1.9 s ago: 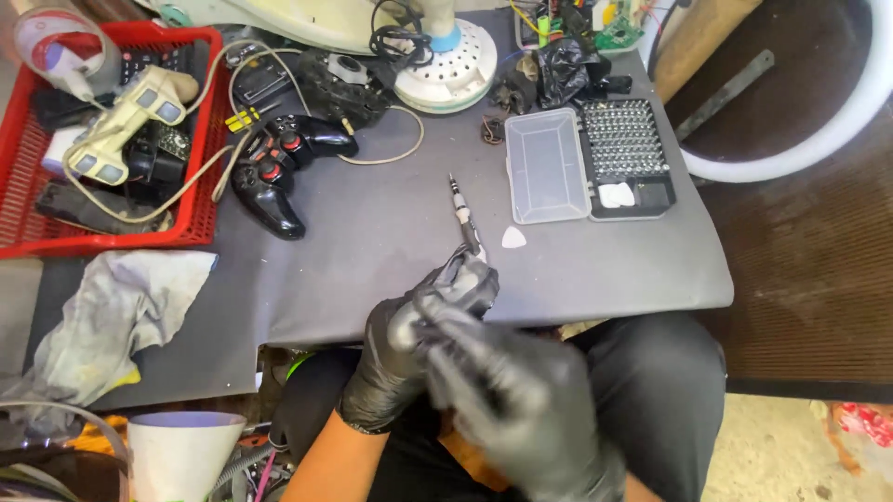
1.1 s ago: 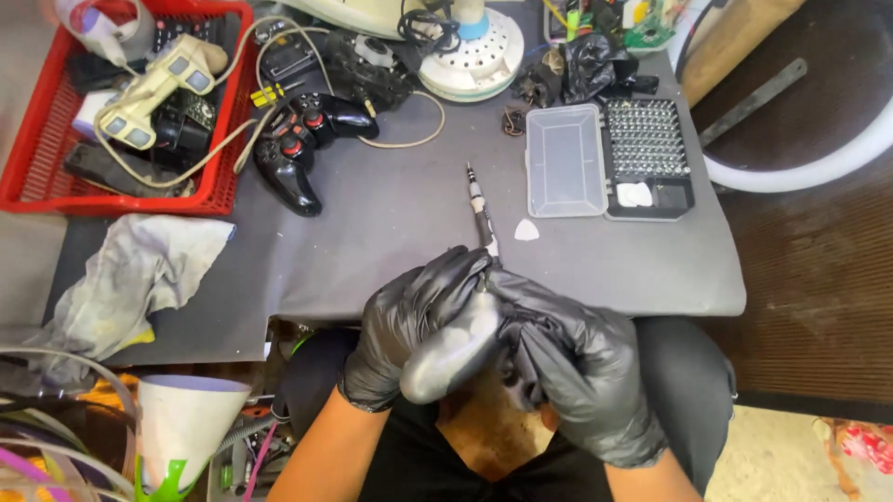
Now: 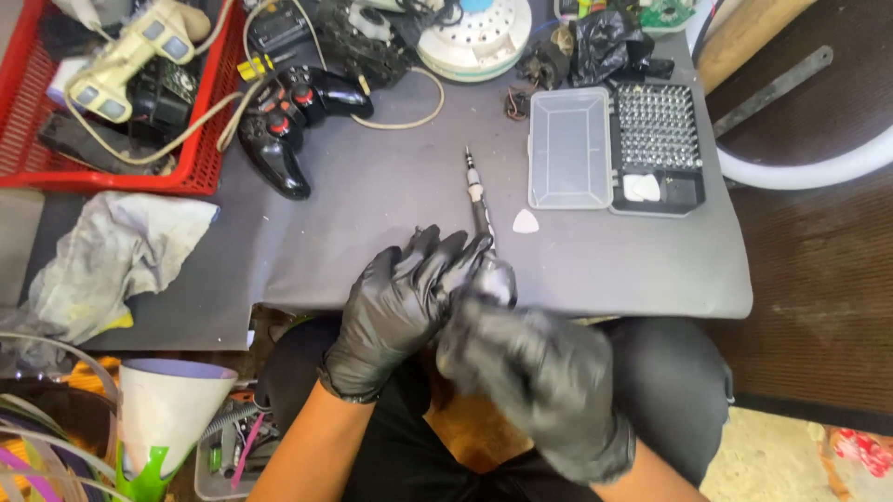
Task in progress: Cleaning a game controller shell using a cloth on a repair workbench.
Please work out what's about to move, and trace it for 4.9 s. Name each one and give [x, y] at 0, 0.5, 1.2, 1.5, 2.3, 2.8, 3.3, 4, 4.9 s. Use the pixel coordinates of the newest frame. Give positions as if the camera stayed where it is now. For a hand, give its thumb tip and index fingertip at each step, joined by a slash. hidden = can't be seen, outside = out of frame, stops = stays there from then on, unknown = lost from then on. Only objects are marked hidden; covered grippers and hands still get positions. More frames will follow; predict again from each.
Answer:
black PlayStation game controller: [483, 293] [467, 317] [485, 302] [485, 279] [459, 306] [418, 278] [423, 252] [446, 308] [389, 245]
black cleaning cloth: [467, 328] [498, 284] [466, 361] [476, 328] [501, 292] [476, 311] [460, 288] [508, 318] [478, 288]
left hand: [441, 270]/[480, 238] [436, 269]/[471, 245] [452, 268]/[478, 242] [441, 265]/[463, 235] [439, 265]/[460, 238] [479, 295]/[461, 239] [434, 279]/[449, 230] [437, 317]/[429, 298] [366, 220]/[382, 187]
right hand: [478, 327]/[489, 300] [508, 301]/[507, 268] [484, 386]/[476, 347] [492, 333]/[483, 300] [500, 291]/[516, 260] [508, 291]/[501, 256] [470, 302]/[488, 272] [501, 318]/[510, 271] [500, 292]/[501, 254]

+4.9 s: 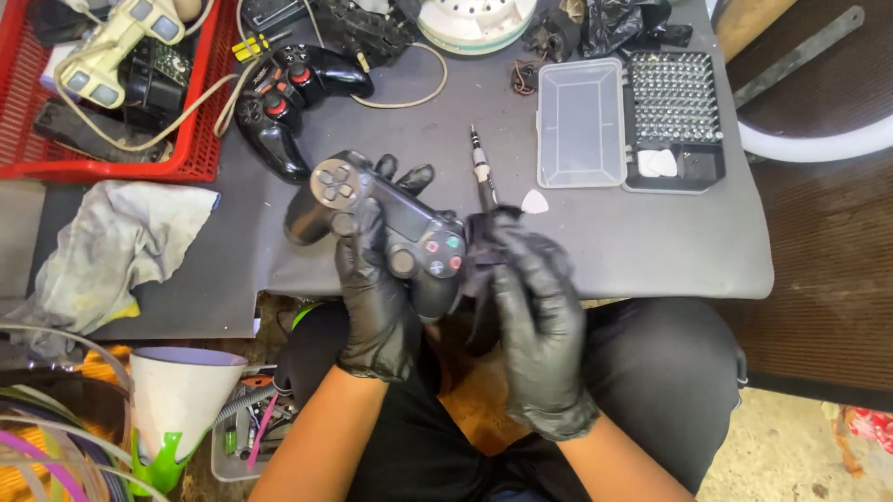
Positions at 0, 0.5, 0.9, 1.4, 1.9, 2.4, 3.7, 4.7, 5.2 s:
black PlayStation game controller: [391, 230] [394, 221] [388, 228] [423, 241] [417, 286] [399, 242] [403, 223] [398, 232] [387, 231]
black cleaning cloth: [484, 272] [456, 275] [465, 276] [488, 303] [494, 380] [489, 255] [462, 252] [482, 284] [462, 288]
left hand: [366, 205]/[381, 170] [383, 197]/[397, 179] [390, 234]/[387, 216] [398, 220]/[394, 212] [336, 230]/[383, 207] [371, 236]/[361, 220] [398, 195]/[412, 191] [395, 240]/[400, 222] [377, 242]/[373, 221]
right hand: [507, 275]/[506, 236] [461, 291]/[448, 263] [435, 302]/[476, 243] [494, 265]/[497, 231] [472, 268]/[449, 273] [471, 299]/[480, 270] [456, 310]/[454, 264] [485, 286]/[464, 293] [465, 311]/[471, 308]

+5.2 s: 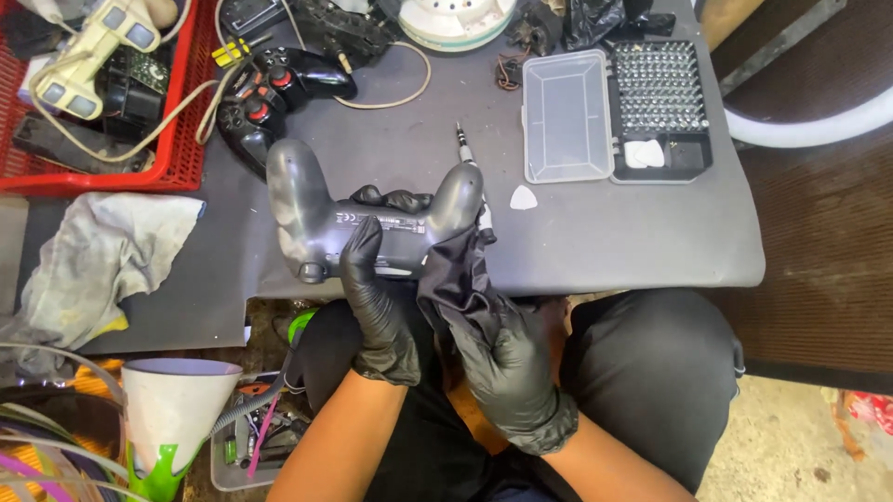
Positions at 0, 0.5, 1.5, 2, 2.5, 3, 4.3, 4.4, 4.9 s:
black PlayStation game controller: [380, 230] [394, 234] [429, 242] [376, 219] [389, 225] [410, 217] [388, 229] [405, 242] [428, 243]
black cleaning cloth: [455, 286] [459, 270] [489, 262] [438, 241] [426, 223] [440, 228] [449, 237] [459, 218] [496, 219]
left hand: [369, 241]/[366, 220] [372, 225]/[397, 199] [418, 254]/[445, 201] [402, 231]/[393, 215] [383, 235]/[399, 228] [407, 218]/[426, 198] [403, 231]/[313, 164] [417, 242]/[326, 171] [428, 265]/[354, 163]
right hand: [458, 309]/[464, 305] [452, 301]/[448, 301] [494, 181]/[522, 158] [443, 299]/[441, 222] [450, 269]/[426, 243] [441, 269]/[431, 227] [463, 291]/[452, 248] [471, 275]/[463, 217] [488, 256]/[467, 216]

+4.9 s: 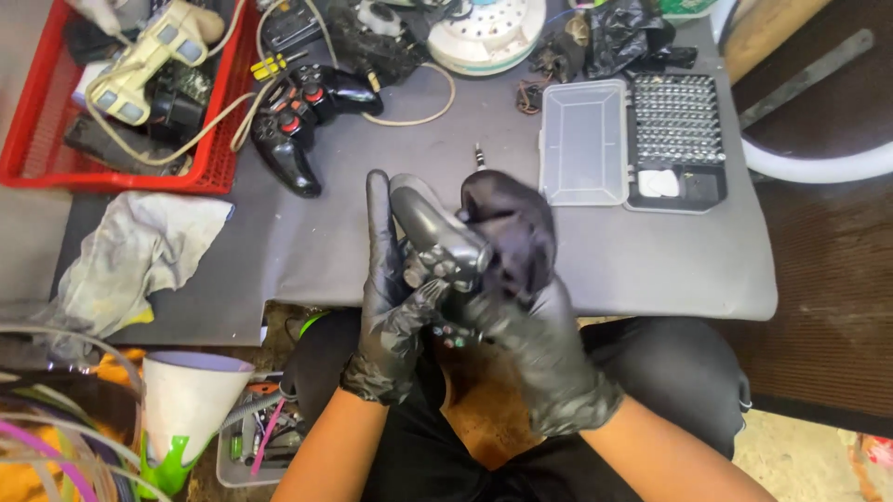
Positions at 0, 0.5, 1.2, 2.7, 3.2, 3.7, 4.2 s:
black PlayStation game controller: [444, 258] [450, 260] [417, 246] [465, 253] [412, 253] [432, 259] [432, 260]
black cleaning cloth: [511, 237] [516, 246] [466, 249] [559, 246] [467, 261] [477, 280] [482, 285]
left hand: [443, 279]/[377, 178] [441, 259]/[394, 194] [459, 274]/[365, 200] [426, 260]/[453, 255] [403, 256]/[410, 240] [425, 270]/[426, 244] [405, 258]/[436, 250]
right hand: [501, 273]/[482, 233] [456, 292]/[482, 225] [483, 294]/[476, 244] [521, 239]/[517, 219] [464, 289]/[453, 248] [481, 292]/[461, 252] [485, 296]/[469, 254]

